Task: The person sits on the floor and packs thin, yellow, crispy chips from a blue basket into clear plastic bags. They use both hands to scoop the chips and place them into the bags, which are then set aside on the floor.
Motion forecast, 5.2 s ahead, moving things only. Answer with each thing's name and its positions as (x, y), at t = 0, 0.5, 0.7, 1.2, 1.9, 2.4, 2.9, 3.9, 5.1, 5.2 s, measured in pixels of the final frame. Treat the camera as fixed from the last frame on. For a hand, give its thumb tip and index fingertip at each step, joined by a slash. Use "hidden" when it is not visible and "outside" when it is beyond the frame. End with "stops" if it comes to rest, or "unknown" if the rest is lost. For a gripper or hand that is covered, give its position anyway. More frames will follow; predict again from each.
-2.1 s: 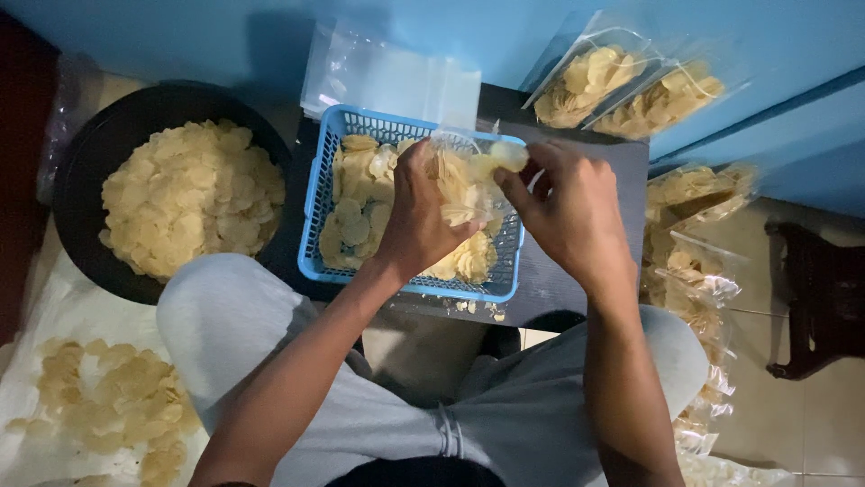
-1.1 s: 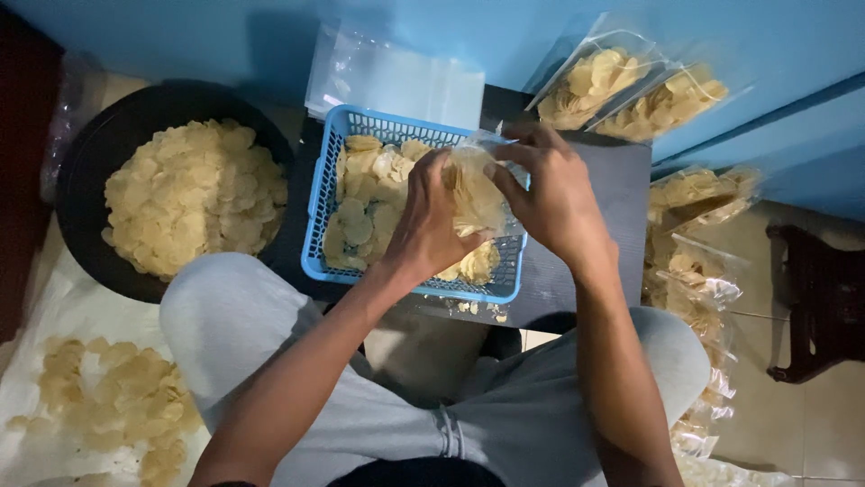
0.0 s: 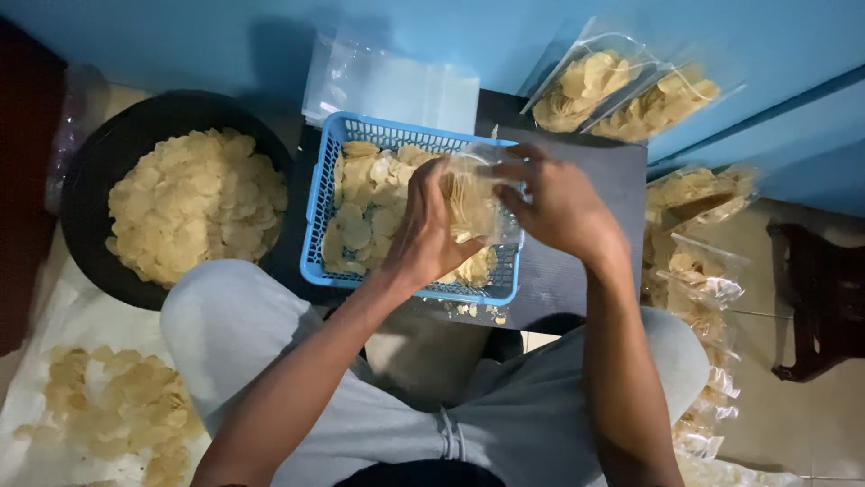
clear plastic bag of chips: (472, 193) (460, 185) (432, 165) (434, 172) (459, 188) (465, 187) (463, 187) (440, 181) (462, 189) (460, 189)
pinch of yellow chips: hidden hidden hidden hidden (518, 143) (497, 152) (489, 177) hidden hidden hidden
left hand: (485, 238)/(450, 161) (477, 220)/(425, 134) (458, 200)/(373, 118) (460, 209)/(380, 122) (473, 224)/(419, 135) (477, 230)/(436, 142) (473, 227)/(432, 141) (468, 217)/(396, 129) (479, 225)/(427, 143) (480, 226)/(427, 143)
right hand: (503, 192)/(488, 180) (486, 168)/(478, 171) (497, 173)/(499, 177) (473, 268)/(472, 253) (524, 138)/(539, 123) (507, 162)/(519, 162) (496, 160)/(498, 158) (486, 253)/(479, 246) (483, 170)/(485, 177) (480, 181)/(469, 185)

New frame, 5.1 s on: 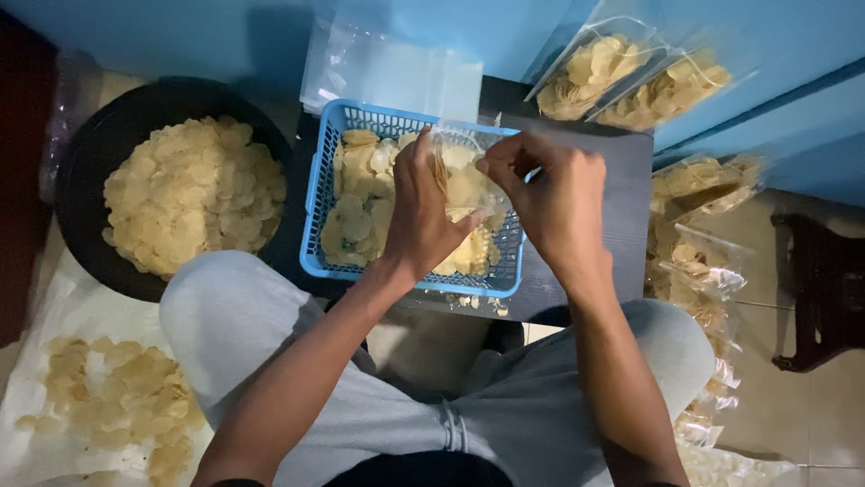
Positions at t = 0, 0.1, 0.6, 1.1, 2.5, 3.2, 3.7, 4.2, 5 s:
clear plastic bag of chips: (465, 179) (463, 178) (469, 178) (460, 171) (475, 177) (470, 175) (430, 162) (431, 163) (464, 178)
left hand: (481, 215)/(429, 131) (482, 216)/(429, 130) (476, 218)/(432, 131) (481, 216)/(425, 133) (488, 223)/(449, 139) (481, 216)/(438, 136) (462, 191)/(370, 114) (466, 197)/(386, 114) (482, 214)/(427, 133)
right hand: (487, 158)/(489, 166) (484, 171)/(473, 174) (503, 167)/(502, 188) (467, 210)/(472, 192) (487, 228)/(485, 207) (475, 222)/(463, 190) (454, 255)/(450, 244) (478, 225)/(481, 211) (518, 141)/(531, 131)

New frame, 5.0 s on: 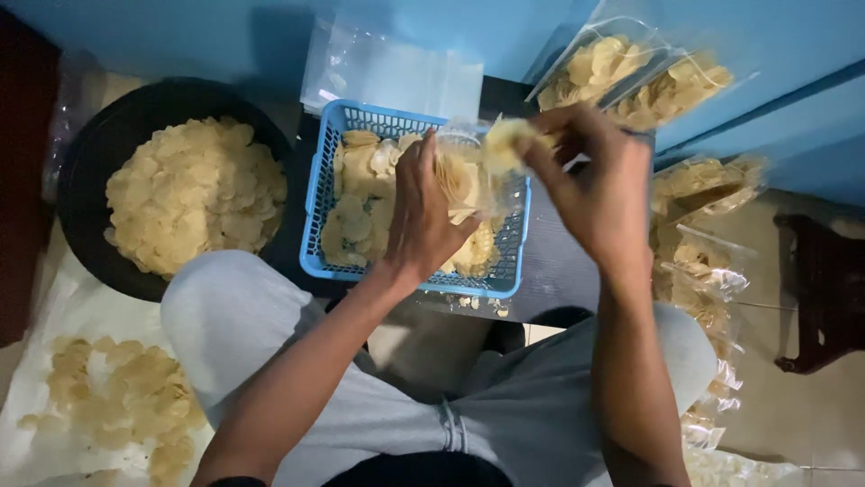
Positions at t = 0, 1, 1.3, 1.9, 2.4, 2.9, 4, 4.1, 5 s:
clear plastic bag of chips: (465, 179) (470, 182) (471, 178) (445, 170) (475, 156) (548, 154) (707, 114) (708, 113) (699, 119)
left hand: (483, 214)/(428, 133) (477, 221)/(439, 134) (490, 228)/(442, 142) (473, 193)/(390, 125) (499, 219)/(439, 141) (522, 255)/(492, 180) (511, 222)/(510, 179) (511, 222)/(509, 181) (492, 206)/(482, 162)
right hand: (518, 141)/(532, 132) (507, 174)/(498, 177) (476, 230)/(472, 211) (468, 196)/(480, 165) (525, 159)/(539, 162) (475, 198)/(644, 87) (639, 117)/(787, 116) (631, 120)/(784, 118) (622, 136)/(765, 121)

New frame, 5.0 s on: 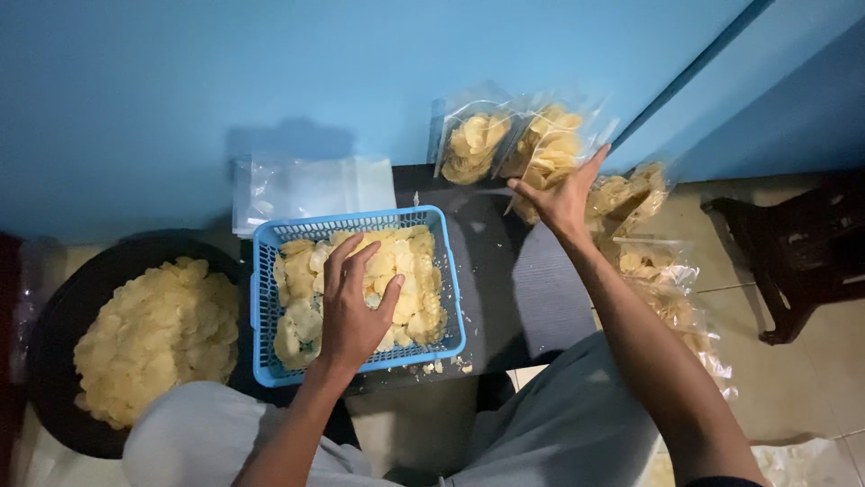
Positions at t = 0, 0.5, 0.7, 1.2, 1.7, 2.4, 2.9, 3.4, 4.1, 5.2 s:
clear plastic zip bag: hidden hidden hidden hidden hidden (289, 191) (294, 189) (291, 177) (344, 215) (264, 249)
left hand: (399, 277)/(377, 245) (397, 277)/(376, 245) (397, 277)/(378, 246) (394, 276)/(375, 244) (385, 272)/(360, 239) (286, 253)/(262, 215) (288, 242)/(264, 207) (325, 232)/(304, 202) (340, 258)/(350, 259) (222, 235)/(280, 202)
right hand: (508, 186)/(610, 145) (502, 182)/(604, 144) (511, 173)/(617, 142) (570, 154)/(561, 184) (514, 198)/(560, 182) (344, 194)/(387, 186) (377, 172)/(381, 171) (360, 177)/(364, 181) (367, 258)/(386, 258) (352, 273)/(338, 278)

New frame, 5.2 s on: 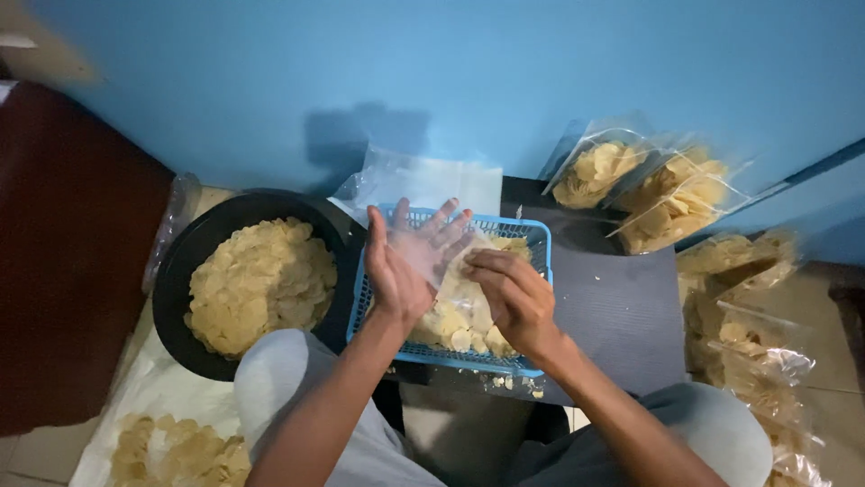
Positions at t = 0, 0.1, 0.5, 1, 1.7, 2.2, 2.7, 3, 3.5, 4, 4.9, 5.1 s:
clear plastic zip bag: (412, 233) (420, 240) (416, 232) (469, 197) (456, 198) (435, 237) (482, 244) (537, 203) (534, 241) (560, 215) (436, 281) (501, 281)
left hand: (365, 211)/(412, 190) (381, 213)/(416, 195) (379, 211)/(401, 202) (420, 199)/(336, 197) (379, 190)/(369, 192) (438, 218)/(443, 220) (521, 274)/(474, 224) (517, 301)/(500, 270) (521, 331)/(507, 324) (521, 371)/(512, 376) (384, 212)/(391, 203) (426, 214)/(370, 187)
right hand: (476, 273)/(462, 275) (482, 267)/(482, 271) (496, 260)/(500, 265) (516, 232)/(506, 243) (523, 238)/(510, 246) (469, 301)/(448, 263) (484, 233)/(468, 182) (549, 176)/(533, 155) (532, 180)/(516, 159) (559, 159)/(530, 130) (423, 290)/(415, 233) (467, 283)/(452, 245)

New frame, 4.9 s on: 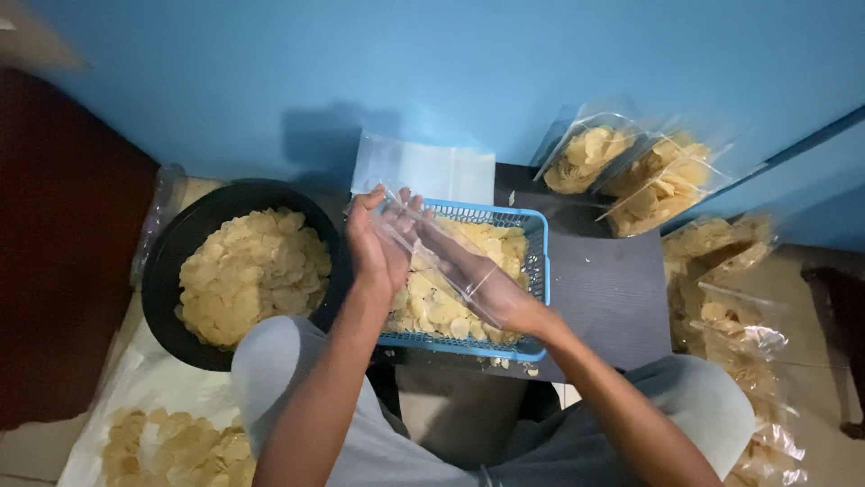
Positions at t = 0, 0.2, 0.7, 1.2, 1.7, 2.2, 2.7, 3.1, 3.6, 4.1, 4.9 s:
clear plastic zip bag: (439, 257) (504, 253) (469, 257) (425, 192) (404, 192) (427, 209) (446, 224) (444, 222) (454, 230) (467, 235) (452, 199)
pinch of yellow chips: hidden hidden hidden hidden hidden hidden hidden hidden (509, 199) (527, 214) hidden
left hand: (384, 194)/(389, 187) (427, 194)/(370, 170) (473, 298)/(511, 229) (456, 232)/(402, 139) (435, 200)/(380, 147) (458, 256)/(410, 167) (458, 267)/(435, 184) (461, 267)/(430, 189) (465, 276)/(440, 190) (481, 280)/(456, 191) (489, 234)/(437, 171)
right hand: (428, 265)/(417, 213) (468, 260)/(452, 225) (482, 289)/(485, 297) (496, 245)/(490, 228) (418, 311)/(425, 257) (480, 276)/(467, 247) (483, 275)/(477, 246) (487, 259)/(485, 254) (516, 217)/(515, 205) (508, 217)/(509, 197) (511, 233)/(515, 233)

